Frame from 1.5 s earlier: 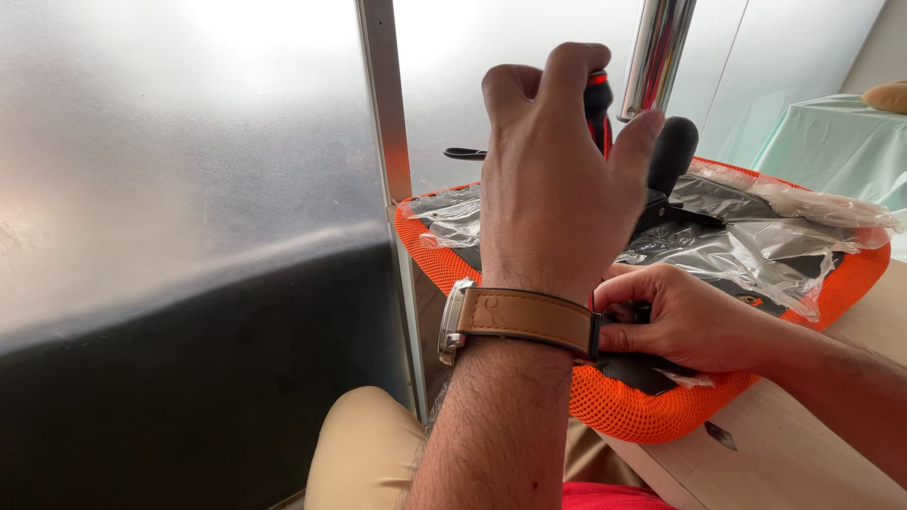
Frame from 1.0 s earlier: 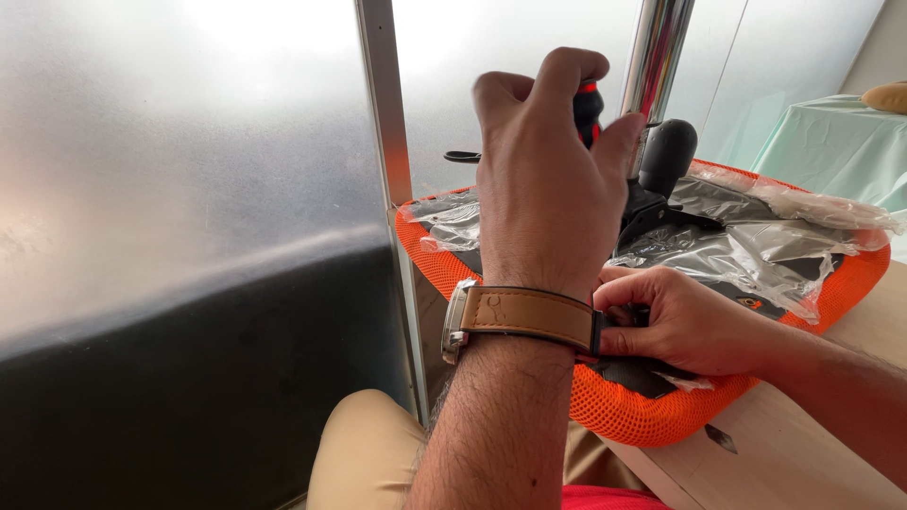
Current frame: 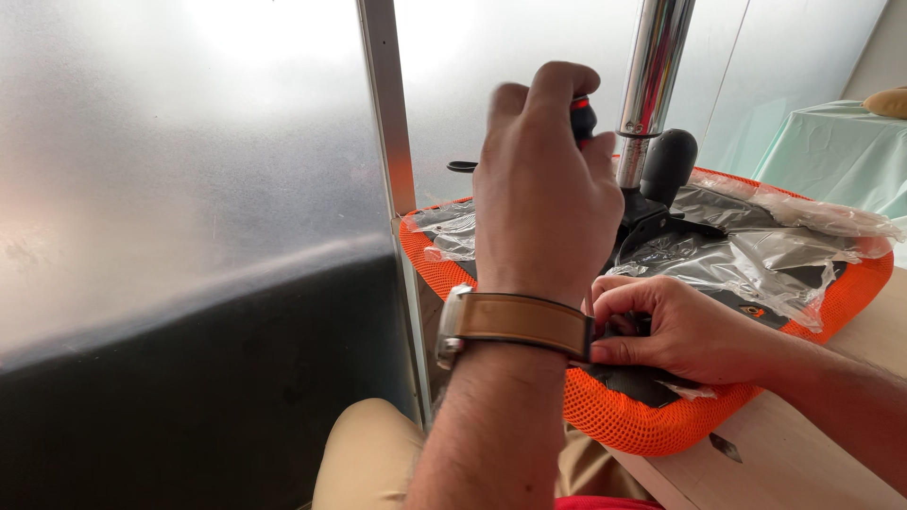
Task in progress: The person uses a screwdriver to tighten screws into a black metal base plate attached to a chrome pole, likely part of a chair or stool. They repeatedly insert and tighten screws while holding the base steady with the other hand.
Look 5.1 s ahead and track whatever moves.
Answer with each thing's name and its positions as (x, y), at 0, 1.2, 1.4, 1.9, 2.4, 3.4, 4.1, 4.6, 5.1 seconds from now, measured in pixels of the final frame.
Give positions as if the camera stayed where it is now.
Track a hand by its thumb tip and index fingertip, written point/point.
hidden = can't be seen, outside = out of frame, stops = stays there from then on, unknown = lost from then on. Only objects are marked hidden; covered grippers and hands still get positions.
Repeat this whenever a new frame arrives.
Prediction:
red and black screwdriver: (582, 125) (603, 135) (610, 136) (613, 124) (604, 126) (594, 138) (592, 114) stops
left hand: (604, 135)/(582, 81) (624, 154)/(586, 74) (668, 157)/(593, 99) (636, 148)/(596, 76) (615, 151)/(593, 79) (617, 149)/(576, 80) (608, 127)/(582, 77) (614, 129)/(581, 62) (605, 129)/(583, 63)
right hand: (591, 360)/(585, 353) (594, 358)/(580, 347) (594, 358)/(593, 352) (593, 357)/(575, 342) (597, 357)/(585, 344) (599, 346)/(578, 338) (604, 329)/(579, 314) (594, 329)/(584, 324) (602, 320)/(581, 312)

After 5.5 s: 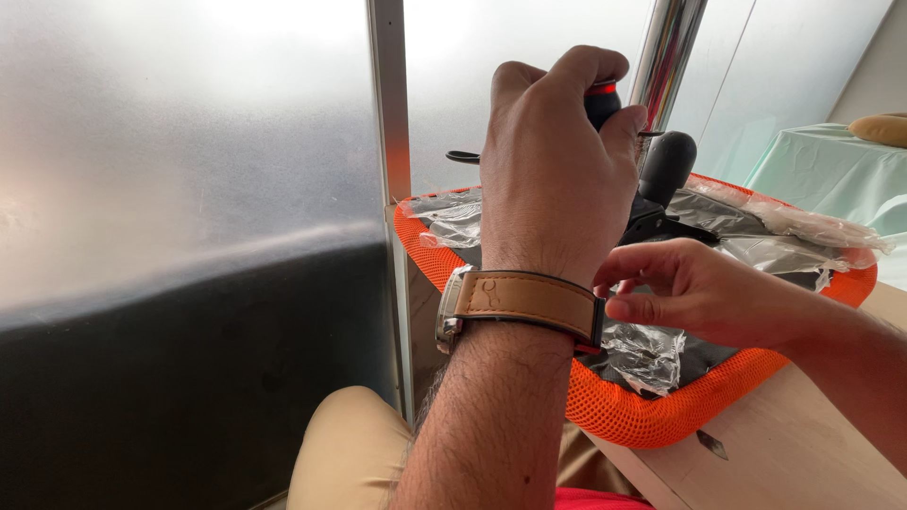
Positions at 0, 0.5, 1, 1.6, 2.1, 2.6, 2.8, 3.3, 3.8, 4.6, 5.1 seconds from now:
red and black screwdriver: (602, 109) (608, 107) (604, 106) (613, 99) (660, 112) (641, 115) (600, 186) (599, 201) stops
left hand: (630, 113)/(607, 69) (645, 118)/(598, 69) (609, 130)/(597, 73) (628, 107)/(606, 63) (680, 119)/(666, 51) (677, 117)/(646, 75) (633, 100)/(624, 62) (612, 103)/(610, 62) (602, 101)/(599, 47) (607, 108)/(601, 76) (600, 107)/(590, 51)
right hand: (613, 307)/(580, 288) (599, 286)/(571, 287) (597, 284)/(575, 275) (599, 247)/(577, 234) (595, 251)/(579, 213) (608, 241)/(587, 239) (621, 219)/(576, 223) (604, 207)/(562, 202) (588, 230)/(559, 210) (624, 206)/(559, 216) (610, 213)/(561, 216)

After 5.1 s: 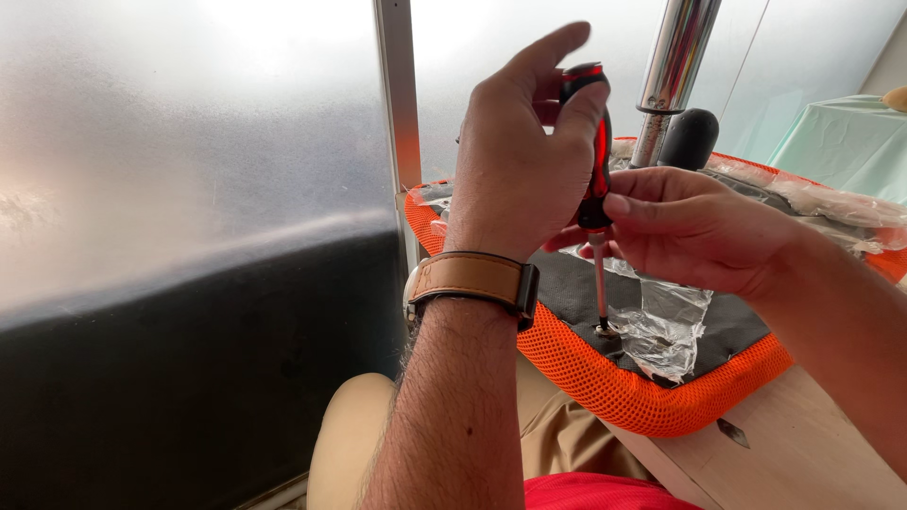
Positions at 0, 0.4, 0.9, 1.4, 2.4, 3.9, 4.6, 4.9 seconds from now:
red and black screwdriver: (597, 187) (606, 190) (581, 167) (505, 114) (565, 123) (653, 65) (690, 63) (707, 62)
left hand: (600, 86)/(587, 26) (645, 107)/(601, 53) (607, 116)/(564, 48) (536, 88)/(489, 40) (599, 115)/(557, 62) (654, 76)/(651, 27) (684, 87)/(677, 33) (702, 77)/(716, 30)
right hand: (614, 199)/(563, 203) (631, 197)/(570, 208) (606, 267)/(567, 230) (605, 247)/(600, 233) (636, 272)/(634, 263) (624, 269)/(622, 265) (631, 271)/(624, 254) (629, 271)/(635, 263)

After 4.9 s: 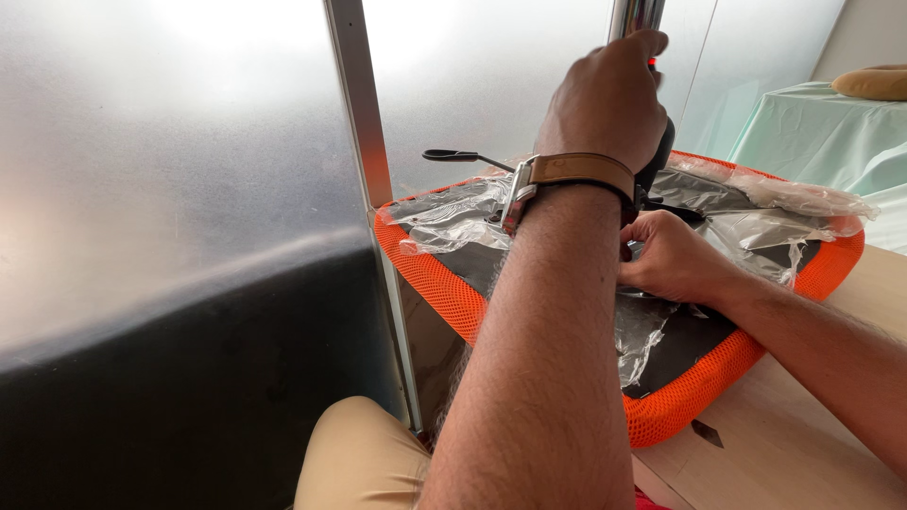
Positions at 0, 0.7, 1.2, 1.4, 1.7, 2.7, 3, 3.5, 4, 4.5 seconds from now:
red and black screwdriver: (652, 68) (630, 68) (615, 69) (609, 75) (597, 86) (618, 87) (622, 79) (601, 92) stops
left hand: (648, 83)/(659, 36) (643, 83)/(619, 48) (628, 94)/(611, 54) (640, 68)/(611, 36) (618, 88)/(589, 65) (655, 85)/(611, 55) (644, 70)/(632, 41) (633, 104)/(594, 75) (636, 102)/(600, 59) (638, 82)/(581, 46)
right hand: (598, 272)/(603, 264) (594, 272)/(598, 261) (589, 272)/(584, 259) (587, 273)/(585, 262) (590, 274)/(583, 261) (592, 273)/(588, 259) (593, 275)/(583, 260) (586, 275)/(580, 261) (589, 273)/(585, 267) (592, 271)/(591, 264)

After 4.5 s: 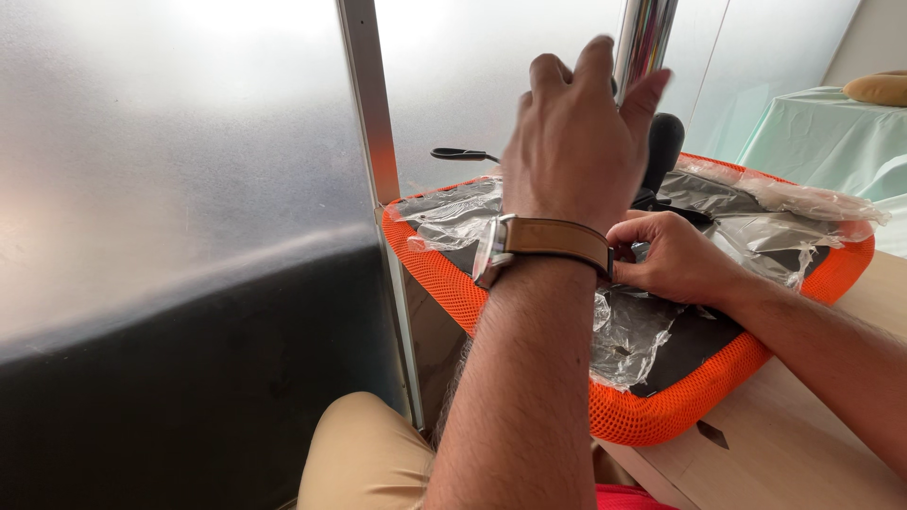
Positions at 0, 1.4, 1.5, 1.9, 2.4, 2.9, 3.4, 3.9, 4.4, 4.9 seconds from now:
red and black screwdriver: (614, 88) (614, 91) (622, 82) (643, 77) (665, 72) (630, 73) (636, 73) (615, 118) (610, 81) (601, 78)
left hand: (656, 82)/(599, 46) (632, 73)/(596, 38) (636, 59)/(612, 11) (638, 67)/outside (687, 92)/(676, 44) (657, 82)/(620, 60) (648, 83)/(624, 75) (621, 76)/(625, 92) (636, 61)/(584, 86) (618, 63)/(597, 87)
right hand: (602, 271)/(601, 264) (629, 271)/(600, 250) (626, 273)/(600, 255) (621, 268)/(604, 257) (619, 266)/(600, 242) (602, 259)/(595, 247) (604, 258)/(595, 247) (597, 262)/(593, 257) (599, 266)/(595, 261) (602, 269)/(593, 260)

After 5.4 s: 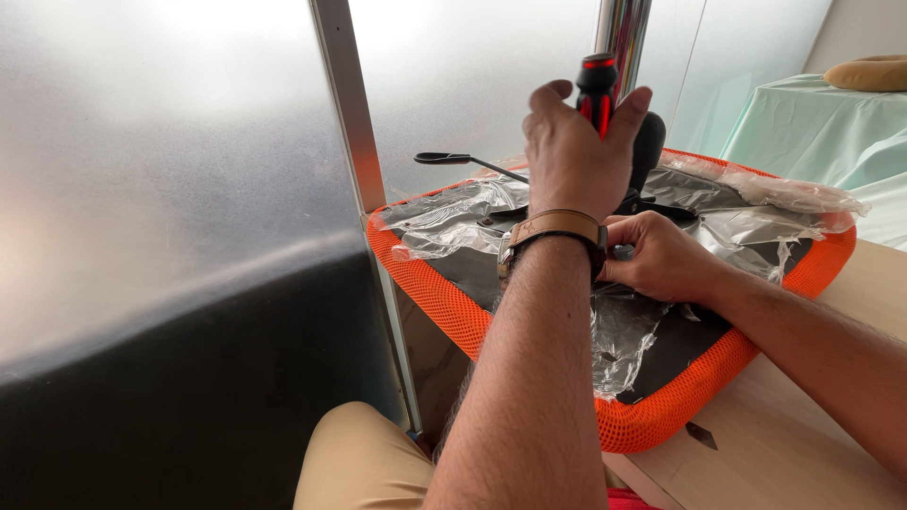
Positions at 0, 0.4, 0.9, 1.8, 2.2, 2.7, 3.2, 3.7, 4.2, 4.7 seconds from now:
red and black screwdriver: (597, 111) (564, 116) (586, 116) (605, 109) (615, 116) (588, 111) (595, 111) (573, 116) stops
left hand: (643, 94)/(556, 90) (604, 101)/(557, 118) (623, 121)/(558, 115) (625, 121)/(592, 113) (641, 127)/(564, 93) (618, 103)/(573, 98) (642, 124)/(550, 98) (621, 123)/(573, 140) (631, 121)/(558, 123) (619, 126)/(558, 136)

